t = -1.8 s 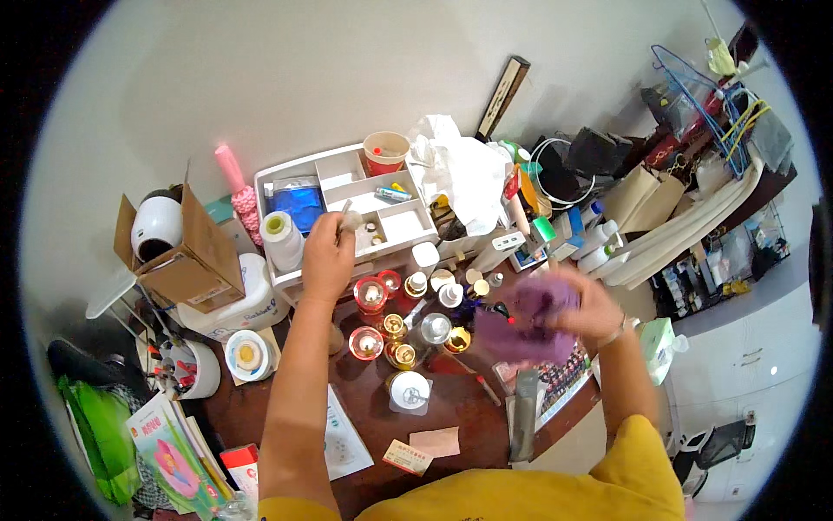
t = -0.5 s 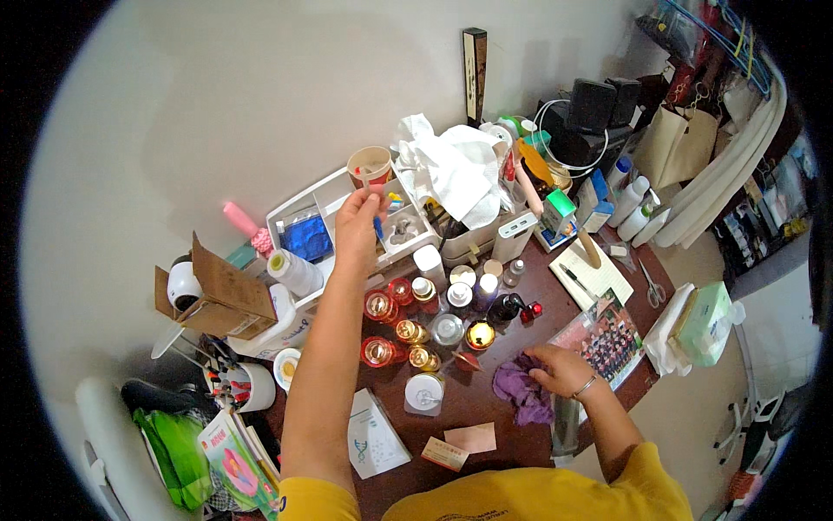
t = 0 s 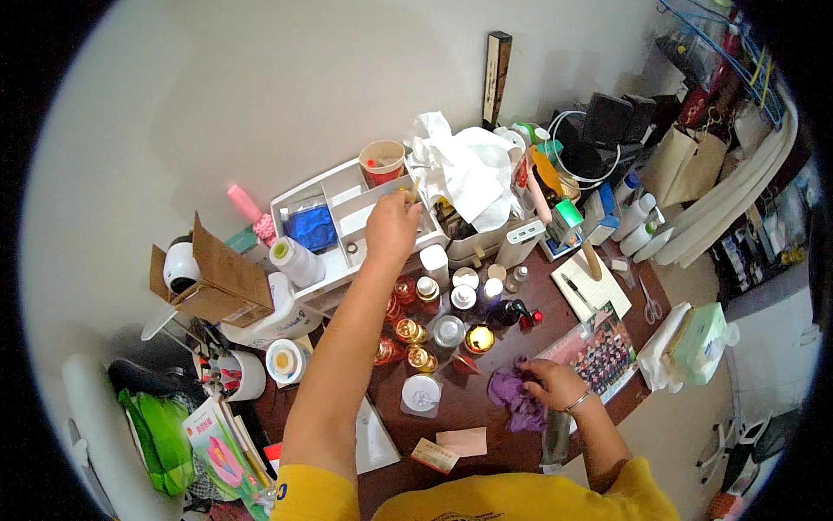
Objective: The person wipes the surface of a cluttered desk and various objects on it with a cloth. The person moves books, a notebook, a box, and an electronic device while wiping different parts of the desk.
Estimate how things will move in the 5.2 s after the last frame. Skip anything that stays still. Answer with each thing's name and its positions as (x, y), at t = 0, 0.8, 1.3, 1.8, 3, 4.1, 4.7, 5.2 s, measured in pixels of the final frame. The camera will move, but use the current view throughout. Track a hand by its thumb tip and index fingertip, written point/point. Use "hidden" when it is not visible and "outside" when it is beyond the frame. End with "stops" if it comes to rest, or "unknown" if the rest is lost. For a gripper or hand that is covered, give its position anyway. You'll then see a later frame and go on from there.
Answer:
small brass rings: (353, 247) (353, 247) (353, 247) (353, 247) (353, 247) (379, 247) (331, 255) (326, 270)
left hand: (417, 209)/(408, 205) (405, 229)/(396, 228) (404, 226)/(399, 216) (399, 233)/(395, 206) (358, 252)/(357, 241) (381, 240)/(381, 235) (344, 248)/(342, 247) (333, 242)/(351, 240)
right hand: (528, 386)/(525, 366) (527, 393)/(525, 373) (529, 345)/(526, 329) (430, 197)/(427, 199) (539, 330)/(535, 321) (408, 231)/(411, 229) (388, 236)/(388, 232) (356, 247)/(362, 242)

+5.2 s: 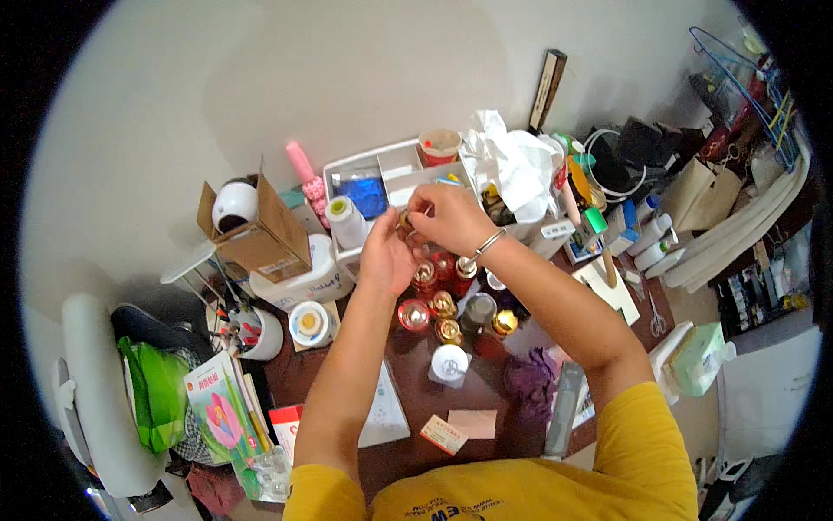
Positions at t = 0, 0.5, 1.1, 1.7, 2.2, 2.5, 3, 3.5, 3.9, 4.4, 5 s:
purple cloth: (531, 380) (531, 380) (512, 305) (406, 226) (421, 215) (452, 166) (405, 223) (423, 234) (430, 235) (425, 199) (420, 219)
small brass rings: (405, 221) (410, 243) (385, 249) (389, 242) (385, 236) (383, 242) (380, 251) (385, 244) stops
left hand: (390, 209)/(407, 210) (400, 231)/(413, 233) (372, 239)/(387, 235) (386, 237)/(392, 232) (375, 232)/(385, 226) (378, 232)/(386, 228) (395, 248)/(396, 241) (399, 240)/(399, 236) (399, 243)/(399, 239) (396, 244)/(396, 238) (403, 245)/(404, 241)
right hand: (415, 215)/(420, 212) (532, 337)/(535, 330) (538, 289)/(537, 265) (415, 246)/(416, 226) (428, 206)/(424, 193) (474, 126)/(455, 127) (420, 245)/(417, 223) (423, 249)/(433, 227) (418, 241)/(432, 223) (451, 151)/(429, 154) (437, 206)/(436, 188)

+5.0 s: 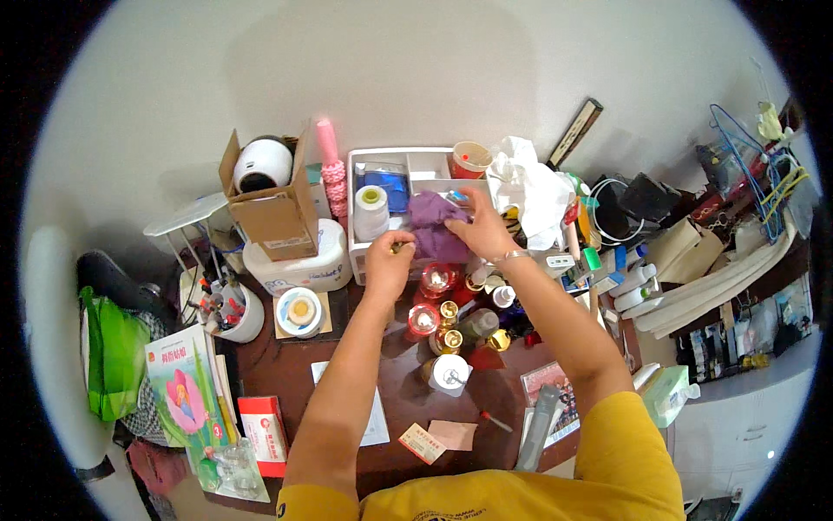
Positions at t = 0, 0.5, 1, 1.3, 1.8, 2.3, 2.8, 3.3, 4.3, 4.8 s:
purple cloth: (437, 225) (418, 221) (421, 223) (418, 216) (438, 230) (442, 245) (460, 196) (434, 232) (442, 241) (489, 203)
small brass rings: (396, 247) (395, 247) (394, 245) (390, 244) (396, 242) (398, 244) (388, 247) (391, 249) (393, 245) (381, 256)
right hand: (457, 215)/(458, 198) (430, 251)/(429, 230) (432, 263)/(427, 226) (414, 266)/(434, 224) (471, 256)/(459, 230) (442, 248)/(458, 239) (476, 209)/(468, 199) (446, 245)/(434, 230) (439, 247)/(442, 232) (491, 208)/(488, 180)

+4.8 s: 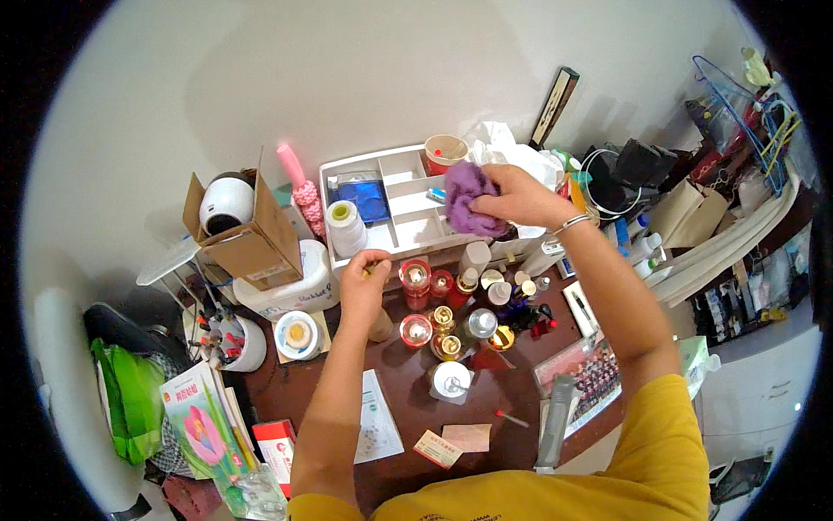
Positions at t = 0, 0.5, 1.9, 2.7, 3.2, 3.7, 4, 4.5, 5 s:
purple cloth: (471, 199) (377, 243) (408, 222) (407, 160) (388, 181) (406, 151) (394, 199) (444, 180) (604, 379)
left hand: (387, 265)/(387, 259) (377, 273)/(372, 252) (375, 274)/(370, 252) (379, 270)/(373, 250) (381, 275)/(376, 255) (376, 269)/(370, 250) (377, 273)/(371, 252) (381, 265)/(375, 245) (409, 234)/(409, 229)
right hand: (474, 205)/(468, 174) (396, 245)/(400, 234) (423, 271)/(416, 239) (420, 160)/(424, 134) (398, 204)/(403, 185) (405, 161)/(409, 150) (403, 215)/(411, 214) (475, 182)/(458, 170) (618, 379)/(611, 365)

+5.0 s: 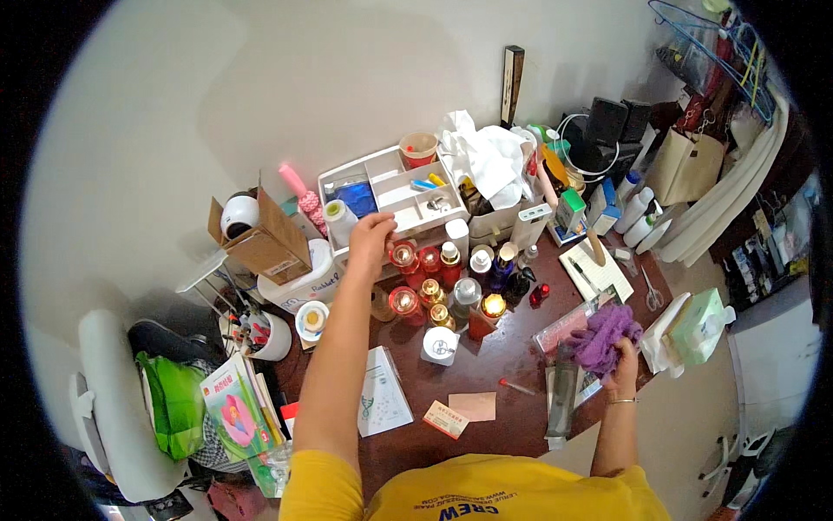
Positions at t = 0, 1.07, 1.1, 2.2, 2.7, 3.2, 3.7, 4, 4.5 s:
purple cloth: (603, 339) (565, 385) (560, 390) (517, 393) (514, 393) (524, 391) stops
red-handled nail file: (515, 387) (515, 387) (515, 387) (463, 341) (404, 287) (399, 265) (383, 153) (385, 134) (393, 151)
left hand: (391, 224)/(392, 219) (386, 352)/(390, 343) (396, 362)/(399, 354) (447, 360)/(450, 357) (388, 310)/(400, 312) (375, 275)/(371, 271) (367, 156)/(364, 148) (379, 137)/(378, 129) (379, 165)/(382, 143)
right hand: (614, 335)/(606, 322) (573, 387)/(571, 375) (566, 393)/(564, 381) (521, 380)/(535, 358) (530, 375)/(530, 366) (522, 359)/(520, 352) (534, 342)/(531, 338) (535, 342)/(532, 338) (528, 350)/(525, 345)

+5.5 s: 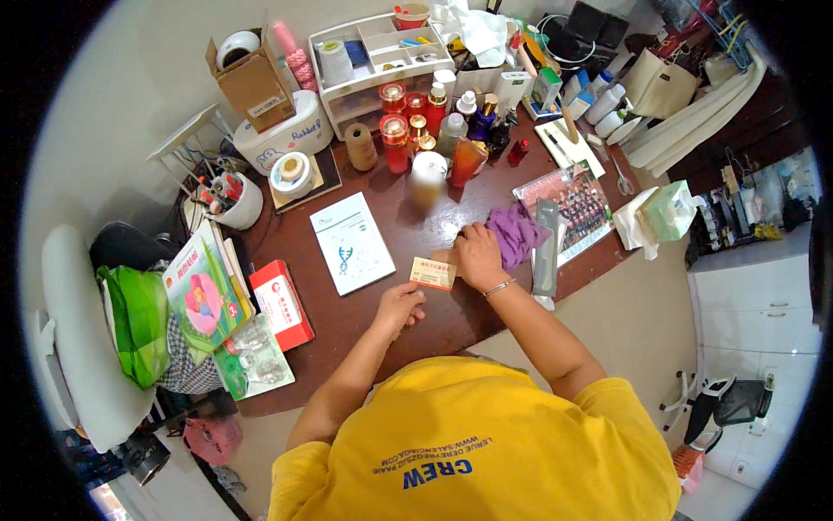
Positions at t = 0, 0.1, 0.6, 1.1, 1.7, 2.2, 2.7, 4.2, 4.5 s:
pink paper slip: (444, 258) (442, 255) (442, 277) (460, 266) (474, 291) (480, 301) (482, 298) (442, 245) (441, 211)
small yellow and red card: (432, 274) (432, 274) (420, 270) (437, 309) (440, 316) (440, 314) (440, 313) hidden hidden
left hand: (419, 293)/(419, 289) (420, 285)/(422, 285) (419, 284)/(414, 279) (407, 283)/(405, 276) (425, 311)/(431, 294) (424, 308)/(430, 297) (431, 324)/(433, 300) (424, 247)/(437, 241) (420, 211)/(434, 204)
right hand: (457, 252)/(462, 246) (455, 260)/(461, 258) (455, 276)/(454, 283) (475, 266)/(476, 267) (491, 291)/(493, 289) (496, 302)/(497, 301) (497, 300)/(496, 301) (463, 244)/(453, 246) (460, 199)/(442, 203)

